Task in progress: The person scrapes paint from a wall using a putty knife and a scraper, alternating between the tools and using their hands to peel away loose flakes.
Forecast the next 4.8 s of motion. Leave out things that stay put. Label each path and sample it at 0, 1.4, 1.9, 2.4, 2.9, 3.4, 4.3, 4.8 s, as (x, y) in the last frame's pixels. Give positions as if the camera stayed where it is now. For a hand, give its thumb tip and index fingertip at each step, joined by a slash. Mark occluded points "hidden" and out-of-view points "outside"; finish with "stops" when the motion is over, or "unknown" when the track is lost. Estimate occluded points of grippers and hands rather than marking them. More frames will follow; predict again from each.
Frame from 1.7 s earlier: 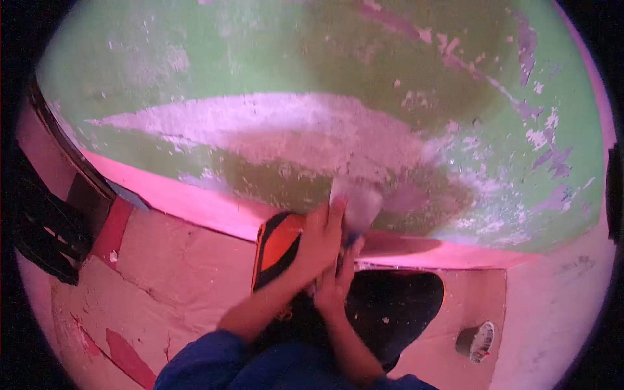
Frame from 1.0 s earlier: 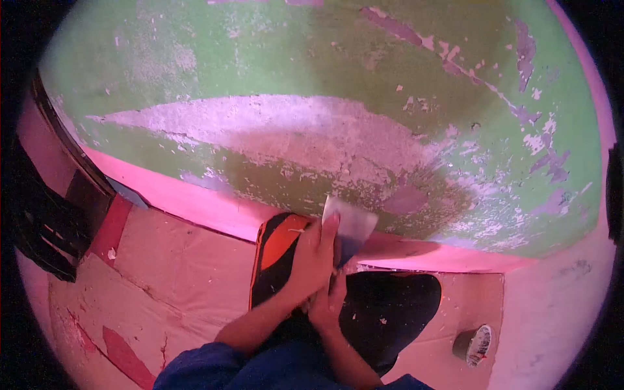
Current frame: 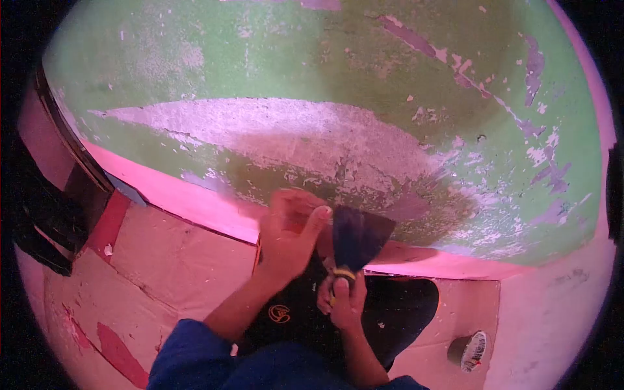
putty knife with black and yellow handle: (350, 259) (371, 269) (381, 267) (378, 266) (372, 272) (382, 269) (365, 271) (344, 271)
long strip of paint: hidden hidden hidden hidden hidden (318, 163) (219, 167) (125, 211)
left hand: (327, 196)/(320, 203) (322, 177)/(318, 173) (312, 175)/(309, 172) (330, 187)/(309, 182) (319, 176)/(307, 177) (306, 175)/(292, 180) (190, 193)/(181, 209) (110, 252)/(116, 247)
right hand: (339, 275)/(335, 268) (354, 287)/(356, 284) (366, 283)/(366, 284) (364, 285)/(364, 283) (355, 290)/(359, 288) (367, 286)/(368, 287) (349, 291)/(352, 291) (330, 291)/(334, 288)

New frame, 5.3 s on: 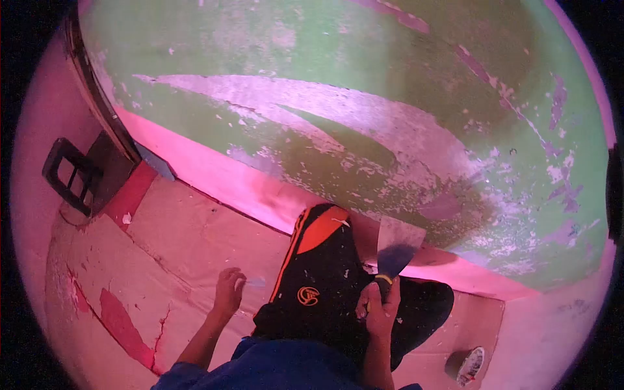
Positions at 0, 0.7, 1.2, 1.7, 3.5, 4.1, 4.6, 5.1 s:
putty knife with black and yellow handle: (389, 268) (403, 270) (403, 269) (411, 272) (475, 240) (455, 248) (463, 237) (451, 248)
left hand: (244, 281)/(240, 276) (266, 269)/(264, 261) (368, 187)/(377, 168) (371, 129)/(379, 123) (492, 221)/(477, 228) (470, 228)/(455, 235) (475, 225)/(462, 225) (458, 230)/(444, 237)
right hand: (373, 283)/(376, 281) (386, 286)/(391, 282) (386, 287)/(393, 280) (394, 286)/(400, 282) (452, 254)/(461, 242) (450, 256)/(445, 243) (441, 253)/(439, 243) (442, 259)/(438, 247)

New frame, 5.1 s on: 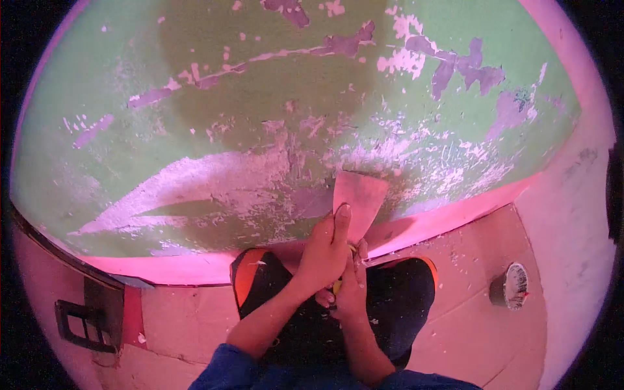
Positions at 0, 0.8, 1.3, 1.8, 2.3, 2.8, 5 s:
putty knife with black and yellow handle: (354, 234) (352, 223) (353, 220) (366, 268) (403, 260) (428, 286) (448, 171)
left hand: (342, 215)/(345, 225) (345, 196)/(344, 217) (347, 191)/(347, 208) (341, 236)/(333, 222) (325, 178)/(334, 164) (330, 175)/(336, 163) (337, 185)/(339, 185)
right hand: (345, 255)/(341, 240) (341, 244)/(333, 234) (339, 244)/(334, 234) (362, 280)/(351, 285) (408, 285)/(396, 274) (413, 295)/(421, 280) (493, 154)/(488, 180)

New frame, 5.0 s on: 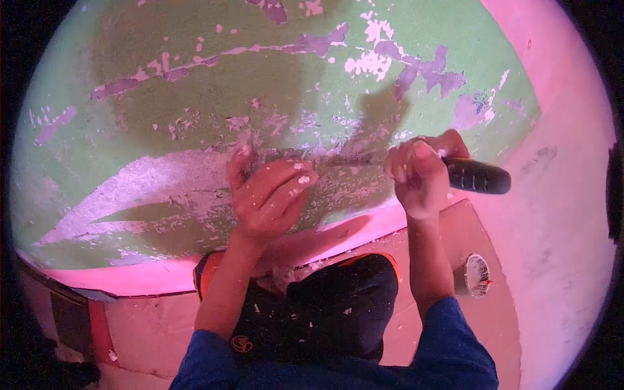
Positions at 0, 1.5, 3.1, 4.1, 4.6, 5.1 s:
putty knife with black and yellow handle: (409, 168) (422, 189) (337, 194) (445, 327) (435, 317) (424, 315)
left hand: (298, 183)/(301, 183) (288, 215)/(280, 223) (249, 195)/(241, 199) (318, 256)/(338, 233) (343, 207)/(354, 173) (340, 223)/(356, 196)
right hand: (454, 151)/(449, 175) (481, 195)/(467, 220) (322, 186)/(339, 192) (408, 346)/(416, 330) (411, 334)/(424, 328) (408, 332)/(405, 325)

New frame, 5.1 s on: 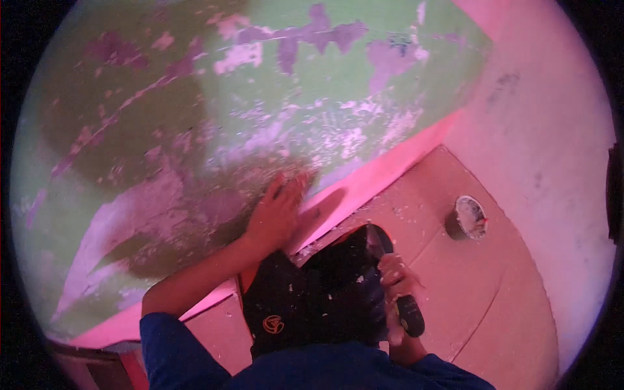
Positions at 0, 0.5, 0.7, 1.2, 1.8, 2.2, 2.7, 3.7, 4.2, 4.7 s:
putty knife with black and yellow handle: (390, 278) (356, 266) (310, 253) (339, 237) (352, 223) (363, 231) (291, 194) (296, 187) hidden hidden
left hand: (293, 206)/(299, 176) (317, 248)/(308, 218) (296, 209)/(330, 225) (303, 182)/(328, 185) (330, 179)/(331, 183) (324, 196)/(325, 186) (270, 174)/(311, 184) (274, 159)/(315, 176) (246, 225)/(271, 216) (282, 275)/(284, 260)
right hand: (375, 300)/(374, 292) (393, 325)/(356, 302) (319, 329)/(312, 304) (331, 272)/(347, 247) (349, 254)/(362, 232) (355, 250)/(367, 228) (287, 229)/(287, 205) (299, 224)/(292, 197) (286, 284)/(286, 259) (336, 253)/(326, 236)

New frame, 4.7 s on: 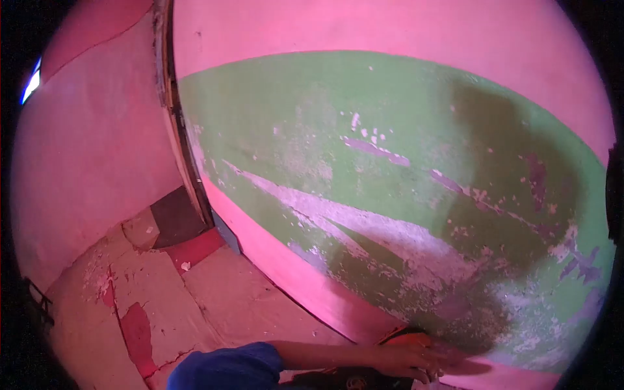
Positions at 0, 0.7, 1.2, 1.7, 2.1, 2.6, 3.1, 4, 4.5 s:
putty knife with black and yellow handle: hidden hidden (555, 335) outside hidden (563, 332) (548, 328) (531, 324) (524, 326)
left hand: (426, 377)/(434, 371) (439, 333)/(439, 341) (454, 364)/(450, 366) (500, 315)/(525, 295) (476, 324)/(507, 309) (481, 297)/(507, 280) (469, 300)/(479, 295) (468, 300)/(477, 297) (470, 292)/(479, 289)

